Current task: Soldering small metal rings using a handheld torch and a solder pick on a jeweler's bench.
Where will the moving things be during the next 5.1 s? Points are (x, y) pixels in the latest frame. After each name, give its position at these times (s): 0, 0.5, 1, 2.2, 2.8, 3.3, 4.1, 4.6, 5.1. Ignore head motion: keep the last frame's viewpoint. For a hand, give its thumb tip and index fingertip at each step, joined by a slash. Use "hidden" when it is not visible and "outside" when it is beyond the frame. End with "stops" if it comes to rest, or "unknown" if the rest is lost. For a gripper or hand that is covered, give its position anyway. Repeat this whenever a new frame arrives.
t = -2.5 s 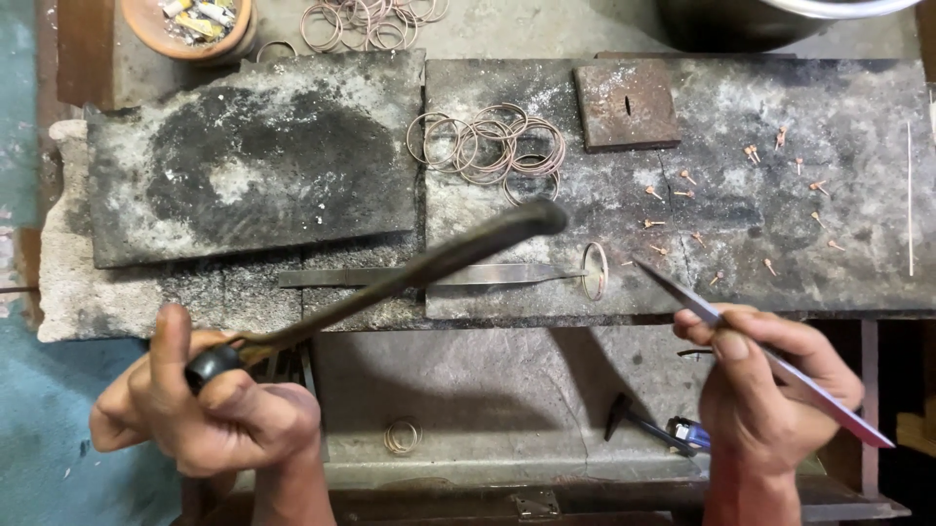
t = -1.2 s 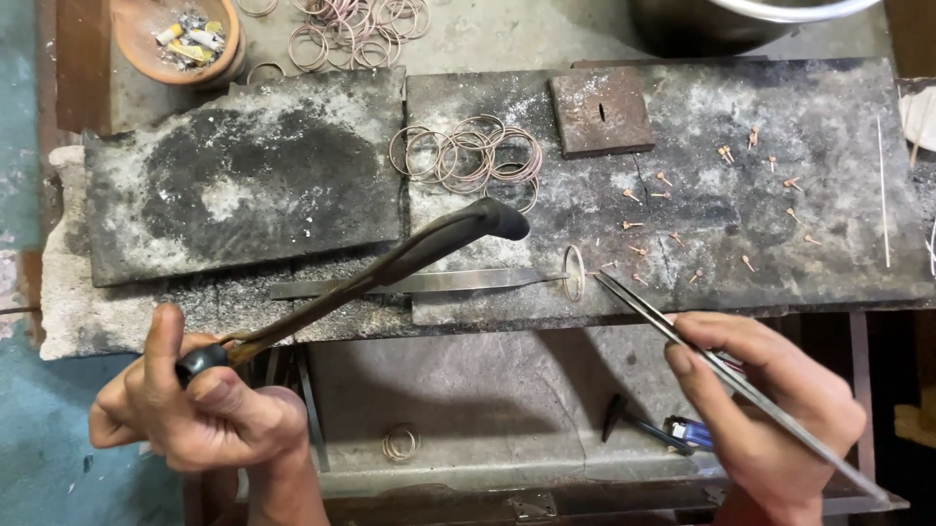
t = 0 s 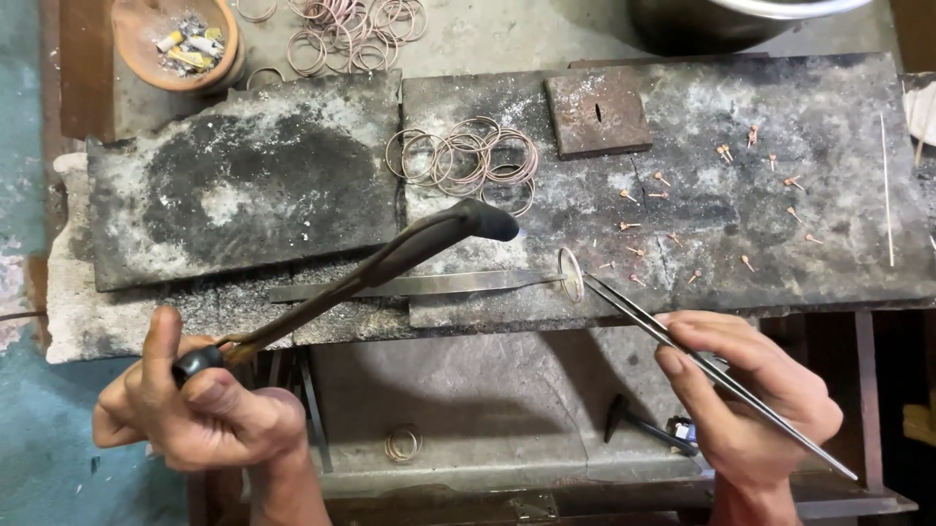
brass handheld torch: (351, 285) (352, 290) (348, 288) (397, 329) (410, 291) (395, 335) (384, 330) (402, 351) (403, 354)
straight steel tweezers: (717, 374) (717, 372) (719, 367) (733, 369) (700, 389) (718, 392) (672, 411) (716, 371) (725, 370)
left hand: (192, 387)/(164, 312) (195, 384)/(167, 313) (191, 386)/(165, 313) (234, 398)/(218, 320) (279, 344)/(265, 289) (203, 406)/(187, 324) (195, 398)/(176, 323) (202, 418)/(184, 333) (211, 418)/(183, 339)
right hand: (663, 346)/(677, 333) (653, 346)/(668, 332) (677, 356)/(689, 328) (718, 365)/(718, 329) (661, 365)/(668, 353) (678, 361)/(691, 345) (639, 388)/(644, 373) (680, 356)/(697, 343) (685, 364)/(705, 345)

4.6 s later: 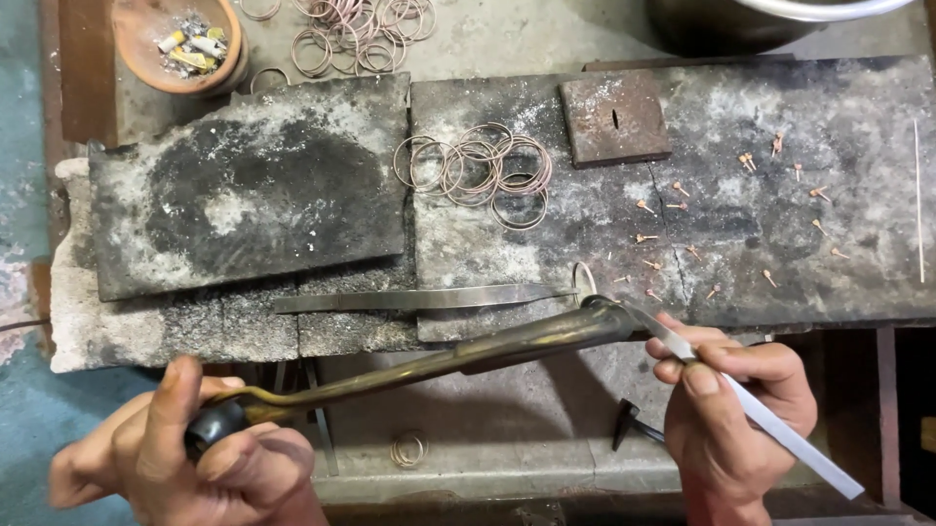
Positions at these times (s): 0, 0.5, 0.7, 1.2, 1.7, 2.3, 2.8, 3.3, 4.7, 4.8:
left hand: (203, 449)/(185, 356) (212, 449)/(183, 362) (213, 452)/(174, 370) (230, 455)/(222, 403) (221, 439)/(173, 367) (215, 446)/(177, 371) (219, 450)/(180, 374) (215, 442)/(175, 370) (227, 449)/(219, 408) (225, 448)/(188, 386)

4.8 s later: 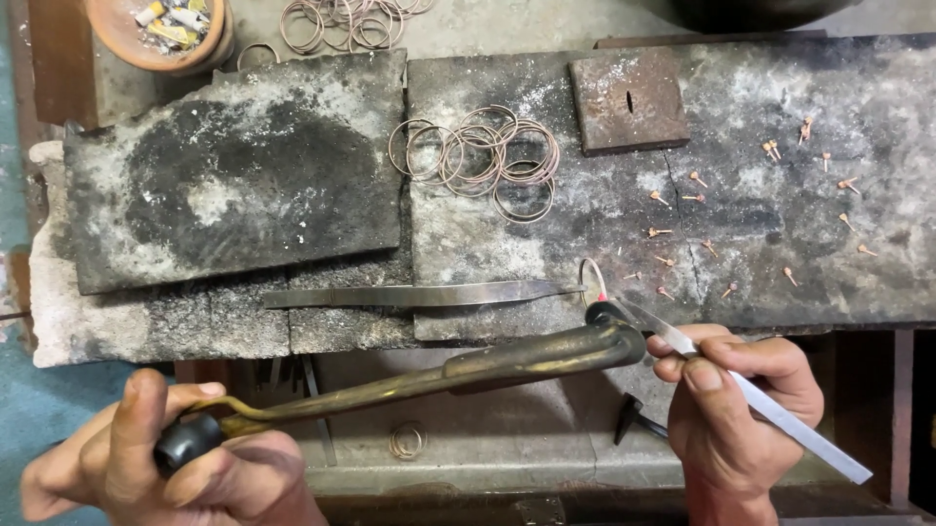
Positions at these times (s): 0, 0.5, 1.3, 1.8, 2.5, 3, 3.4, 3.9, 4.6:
brass handheld torch: (395, 387) (396, 387) (396, 389) (356, 342) (352, 348) (385, 396) (394, 404) (399, 406) (403, 408)
left hand: (206, 455)/(167, 389) (206, 459)/(188, 399) (201, 457)/(203, 408) (155, 459)/(91, 370) (173, 480)/(169, 406) (184, 479)/(126, 395) (210, 468)/(134, 391) (237, 460)/(142, 396) (234, 444)/(143, 389)
right hand: (701, 375)/(719, 357) (700, 373)/(720, 359) (697, 373)/(717, 359) (697, 373)/(718, 358) (726, 378)/(748, 343) (704, 383)/(720, 353) stops

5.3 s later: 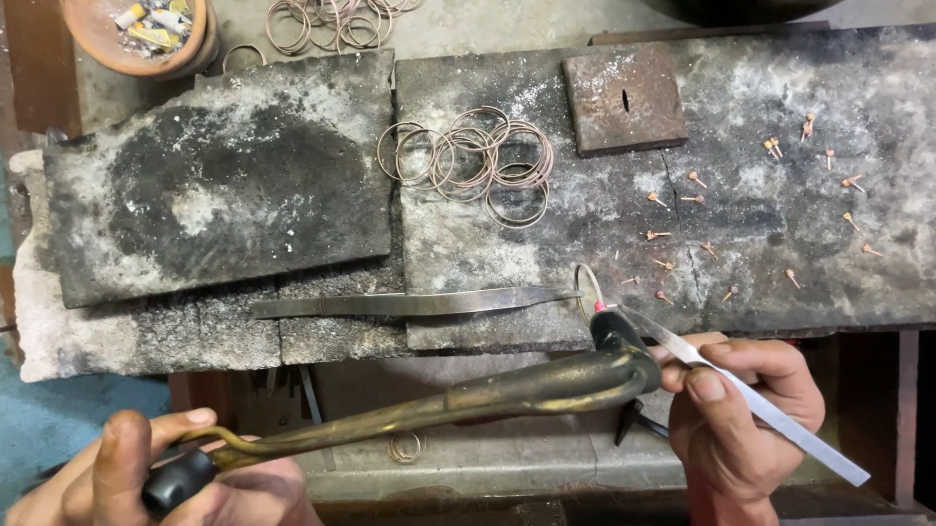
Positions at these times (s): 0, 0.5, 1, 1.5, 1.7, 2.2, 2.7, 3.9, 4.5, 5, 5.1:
left hand: (218, 475)/(160, 394) (218, 474)/(161, 395) (251, 444)/(135, 412) (228, 439)/(130, 409) (235, 443)/(132, 408) (252, 451)/(138, 405) (247, 461)/(133, 410) (261, 467)/(134, 405) (259, 468)/(137, 404) (269, 464)/(140, 406) (235, 476)/(125, 402)

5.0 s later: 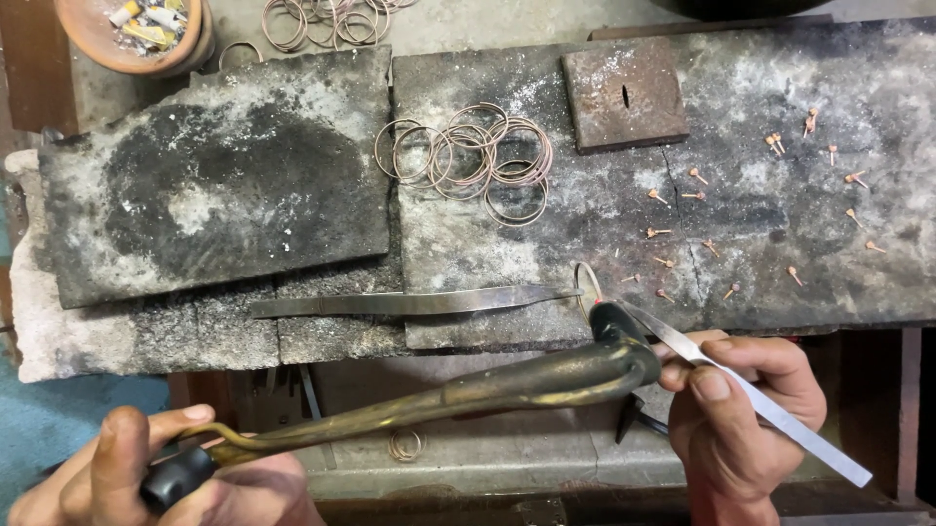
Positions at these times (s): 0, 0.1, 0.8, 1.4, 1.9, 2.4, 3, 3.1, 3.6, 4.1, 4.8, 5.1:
brass handheld torch: (398, 409) (395, 408) (387, 347) (351, 344) (315, 264) (496, 141) (547, 137) (545, 143) (555, 146) (555, 144) (548, 162) (539, 166)
straight steel tweezers: (741, 389) (743, 388) (711, 416) (715, 397) (726, 389) (715, 382) (729, 477) (724, 474) (716, 458) (712, 450) (672, 495) (719, 498)
small metal ring: (586, 288) (586, 288) (586, 288) (586, 288) (586, 288) (586, 288) (666, 343) (666, 344) (660, 324) (654, 316) (581, 327) (584, 341)
left hand: (267, 467)/(136, 410) (233, 480)/(120, 407) (204, 420)/(154, 342) (150, 436)/(112, 358) (162, 384)/(110, 335) (446, 323)/(394, 289) (452, 305)/(428, 274) stops
right hand: (706, 381)/(721, 354) (710, 379)/(724, 353) (685, 400)/(681, 375) (691, 387)/(703, 364) (676, 366)/(702, 343) (648, 346)/(676, 320) (711, 437)/(734, 442) (712, 441)/(730, 445) (699, 414)/(724, 428) (693, 406)/(718, 416) (632, 425)/(646, 428) (657, 440)/(668, 443)

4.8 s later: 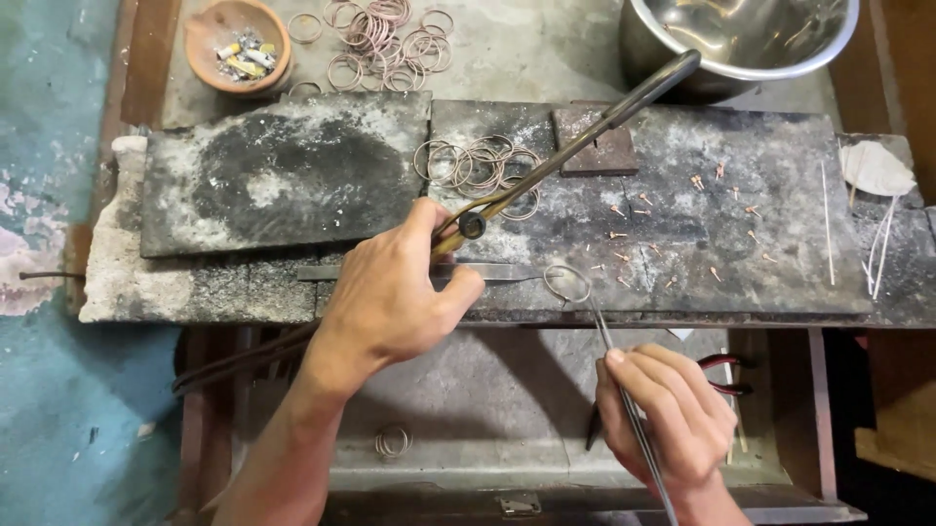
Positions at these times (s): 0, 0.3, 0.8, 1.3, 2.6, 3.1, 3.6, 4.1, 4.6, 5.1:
brass handheld torch: (547, 165) (541, 167) (546, 169) (547, 178) (551, 176) (550, 174) (553, 175) (403, 141) (369, 171) (297, 206)
straight steel tweezers: (632, 412) (665, 409) (613, 402) (645, 406) (680, 336) (681, 330) (713, 353) (668, 351) (684, 362) (674, 362)
left hand: (466, 268)/(446, 244) (467, 265)/(446, 244) (468, 268)/(448, 248) (467, 270)/(447, 250) (468, 273)/(451, 249) (468, 272)/(452, 250) (475, 273)/(453, 257) (361, 293)/(313, 271) (315, 320)/(263, 279) (269, 339)/(209, 313)
right hand: (603, 363)/(613, 361) (621, 372)/(628, 370) (584, 357)/(594, 358) (622, 372)/(630, 368) (634, 312)/(628, 306) (636, 308)/(630, 306) (666, 317)/(666, 305) (626, 311)/(640, 296) (639, 327)/(650, 318) (623, 333)/(635, 325)

